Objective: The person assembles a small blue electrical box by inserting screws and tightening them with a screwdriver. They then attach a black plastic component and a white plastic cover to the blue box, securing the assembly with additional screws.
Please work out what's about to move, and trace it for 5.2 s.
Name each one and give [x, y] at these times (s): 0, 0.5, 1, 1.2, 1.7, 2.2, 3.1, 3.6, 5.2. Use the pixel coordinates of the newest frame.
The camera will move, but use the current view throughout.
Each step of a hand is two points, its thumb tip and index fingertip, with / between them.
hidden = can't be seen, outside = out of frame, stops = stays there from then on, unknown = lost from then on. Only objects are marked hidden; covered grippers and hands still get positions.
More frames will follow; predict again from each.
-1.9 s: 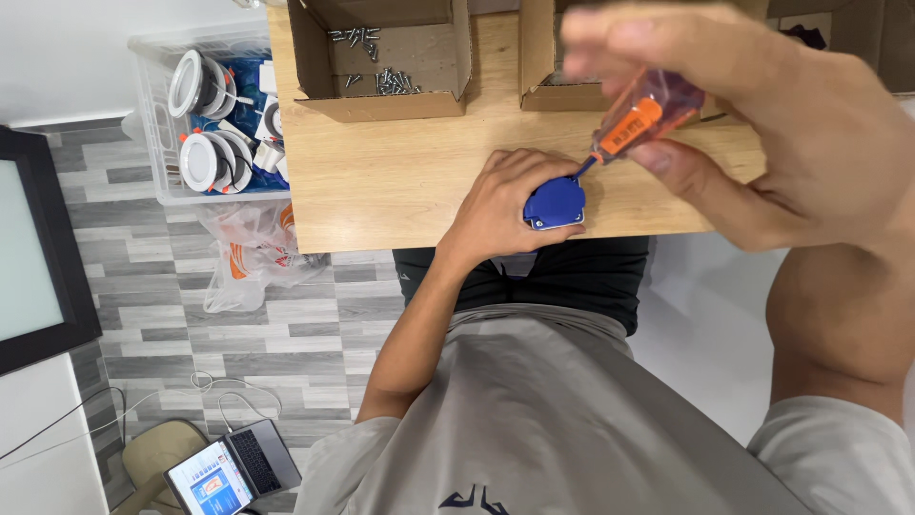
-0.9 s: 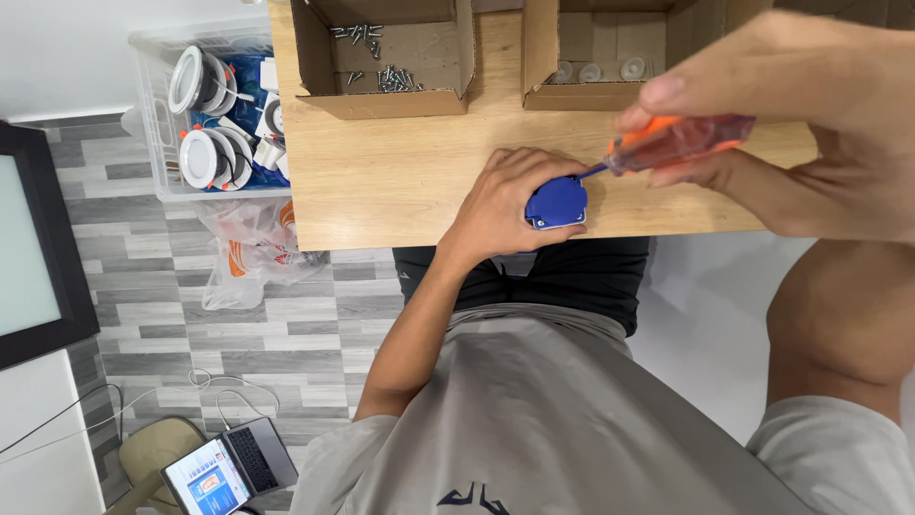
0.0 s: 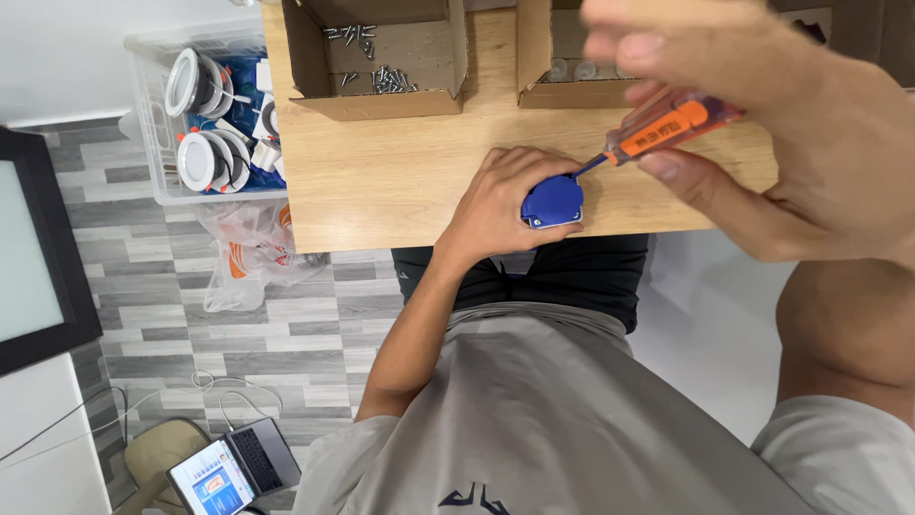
orange-handled screwdriver: [661, 129] [659, 127] [656, 122] [639, 153] [654, 126] [656, 134] [657, 144] [648, 162] [715, 196]
left hand: [585, 234]/[581, 181] [584, 236]/[582, 181] [584, 236]/[576, 178] [582, 236]/[575, 178] [584, 235]/[576, 177] [580, 234]/[568, 181] [585, 232]/[578, 180] [579, 224]/[553, 179] [578, 257]/[552, 176]
right hand: [652, 157]/[638, 57] [584, 116]/[638, 54] [628, 158]/[636, 48] [643, 173]/[608, 97] [621, 177]/[644, 33] [579, 161]/[642, 69] [585, 188]/[639, 101] [563, 163]/[652, 181] [832, 207]/[795, 219]

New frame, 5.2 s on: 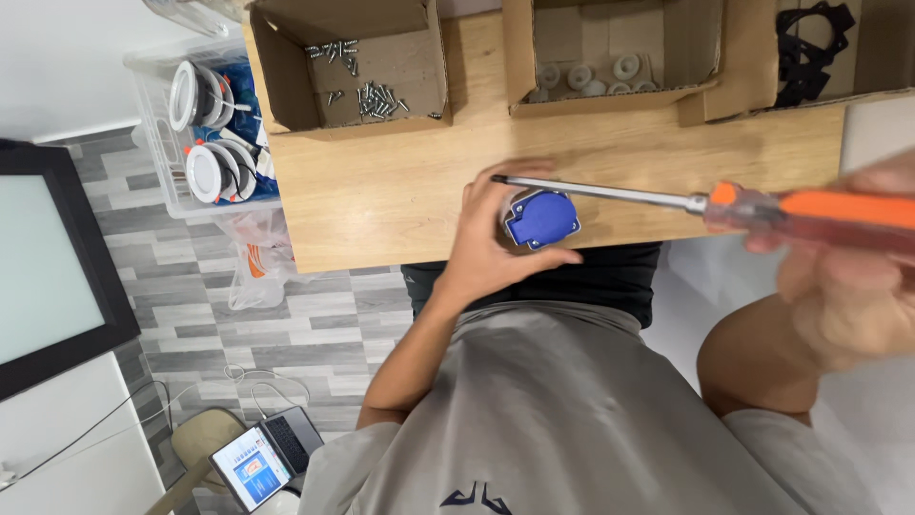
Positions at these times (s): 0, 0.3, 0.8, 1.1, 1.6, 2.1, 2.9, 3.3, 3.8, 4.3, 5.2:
orange-handled screwdriver: [722, 207] [664, 189] [572, 161] [570, 149] [565, 146] [566, 146] [565, 148] [566, 149] [563, 153] [559, 160] [559, 160]
white socket box with blue lid: [542, 219] [549, 209] [549, 209] [549, 209] [549, 209] [549, 209] [549, 209] [549, 209] [551, 210] [557, 209] [551, 231]
left hand: [577, 270]/[547, 185] [479, 215]/[465, 187] [449, 184]/[444, 178] [455, 176]/[457, 173] [453, 171]/[457, 176] [456, 170]/[460, 175] [464, 171]/[462, 173] [465, 174]/[461, 175] [583, 250]/[547, 178] [560, 257]/[524, 193] [557, 294]/[531, 185]
right hand: [854, 225]/[813, 232] [735, 197]/[813, 161] [612, 176]/[637, 141] [607, 155]/[622, 133] [607, 154]/[619, 141] [607, 152]/[620, 139] [607, 152]/[620, 139] [607, 154]/[618, 140] [606, 159]/[618, 141] [610, 166]/[633, 151] [566, 287]/[592, 196]

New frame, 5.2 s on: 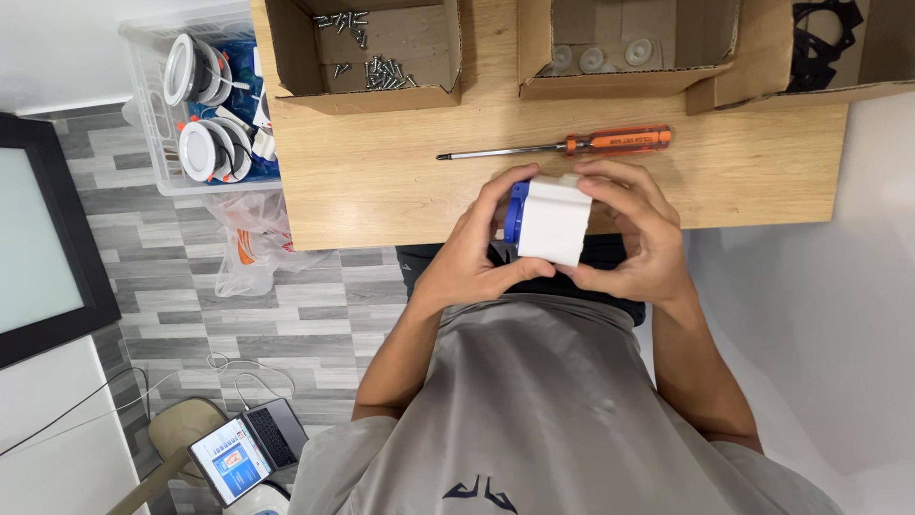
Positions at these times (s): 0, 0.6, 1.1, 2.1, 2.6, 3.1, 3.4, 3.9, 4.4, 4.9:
white socket box with blue lid: [548, 220] [551, 221] [547, 226] [548, 229] [546, 230] [544, 230] [544, 231] [543, 231] [462, 213] [87, 179]
left hand: [552, 280]/[531, 170] [556, 264]/[541, 202] [551, 269]/[530, 192] [552, 271]/[538, 211] [550, 271]/[535, 212] [547, 272]/[533, 211] [546, 272]/[532, 212] [546, 272]/[531, 212] [450, 231]/[438, 168] [102, 163]/[58, 158]
right hand: [561, 274]/[591, 185] [563, 262]/[588, 177] [557, 266]/[580, 201] [558, 267]/[580, 203] [557, 267]/[577, 202] [555, 267]/[575, 204] [554, 268]/[574, 205] [553, 266]/[573, 202] [554, 247]/[563, 202] [589, 217]/[587, 197]

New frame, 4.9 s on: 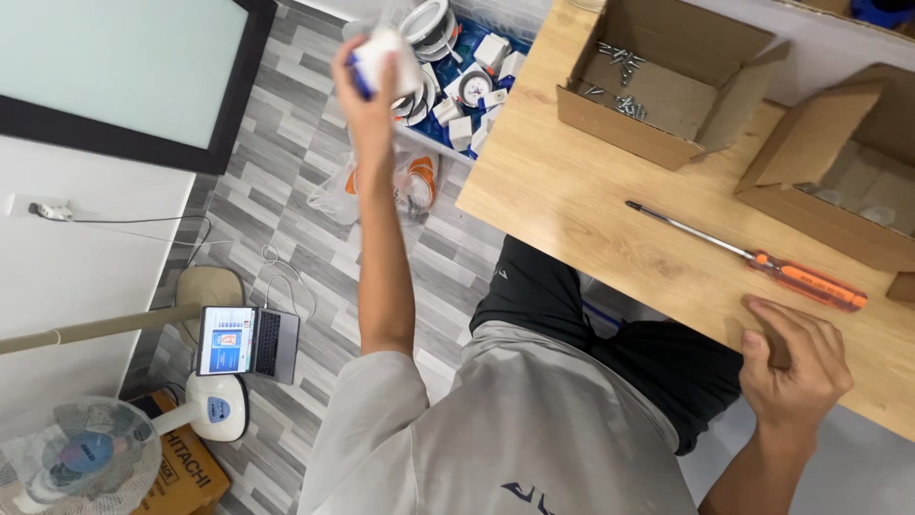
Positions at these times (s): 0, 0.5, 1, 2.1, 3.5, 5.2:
white socket box with blue lid: [383, 66] [468, 111] [461, 112] hidden hidden hidden
left hand: [396, 60]/[368, 40] [489, 120]/[472, 93] [449, 74]/[440, 64] outside unknown
right hand: [755, 332]/[755, 314] [752, 322]/[751, 309] [748, 321]/[749, 311] [746, 315]/[750, 314] [760, 310]/[762, 313] unknown

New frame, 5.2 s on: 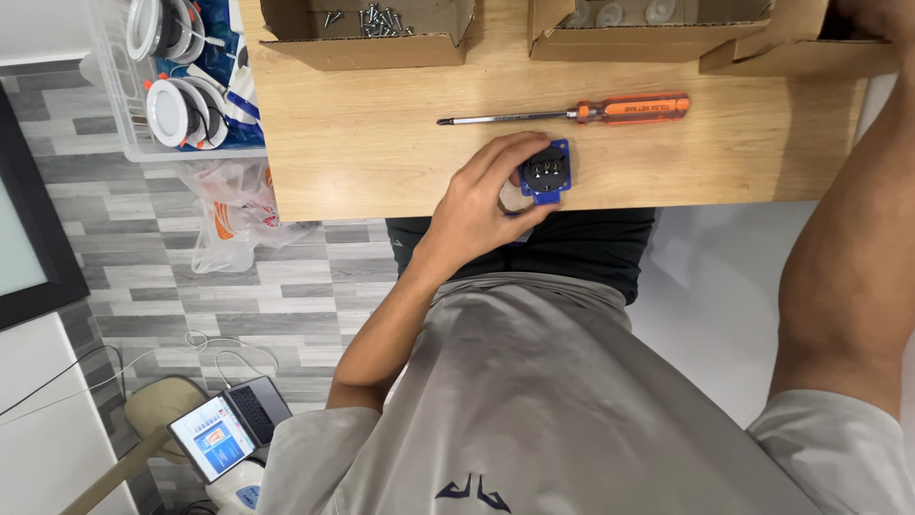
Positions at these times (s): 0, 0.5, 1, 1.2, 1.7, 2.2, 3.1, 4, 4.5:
blue socket cover with black terminals: [545, 170] [550, 167] [552, 173] [553, 172] [566, 160] stops
black rubber gasket: hidden hidden hidden outside [595, 184] [566, 185] [563, 166] [560, 158] [559, 158]
left hand: [560, 205]/[555, 148] [565, 201]/[559, 144] [564, 211]/[554, 156] [565, 211]/[554, 152] [545, 216]/[568, 209] [553, 204]/[561, 208] [549, 177]/[556, 183] stops

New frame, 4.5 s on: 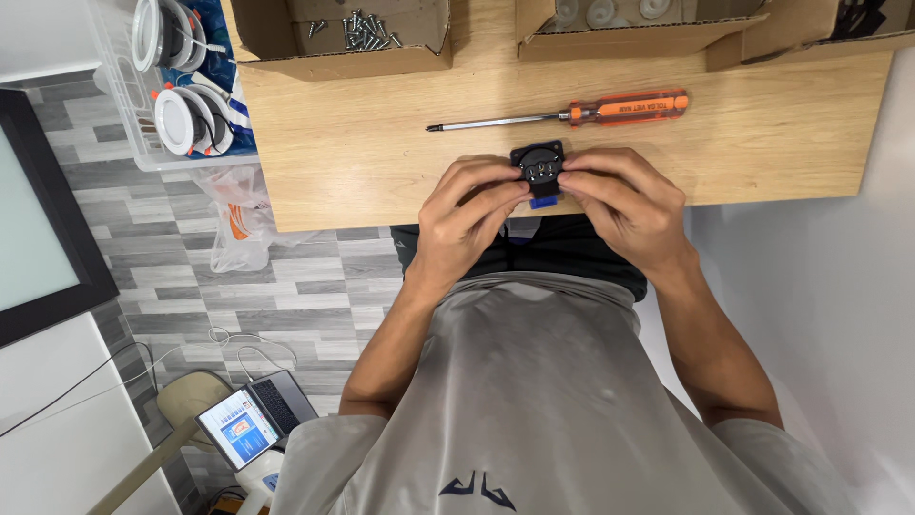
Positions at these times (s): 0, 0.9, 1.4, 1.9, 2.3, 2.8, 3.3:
black rubber gasket: [540, 169] [540, 175] [539, 175] [539, 177] [540, 178] [544, 188] [545, 193]
left hand: [531, 194]/[534, 193] [523, 195]/[530, 200] [515, 194]/[529, 202] [529, 213]/[526, 210] [540, 214]/[526, 198] [541, 210]/[534, 172] [532, 186]/[535, 174]
right hand: [569, 181]/[561, 183] [567, 185]/[561, 189] [569, 185]/[558, 193] [570, 188]/[559, 193] [581, 186]/[573, 170] stops

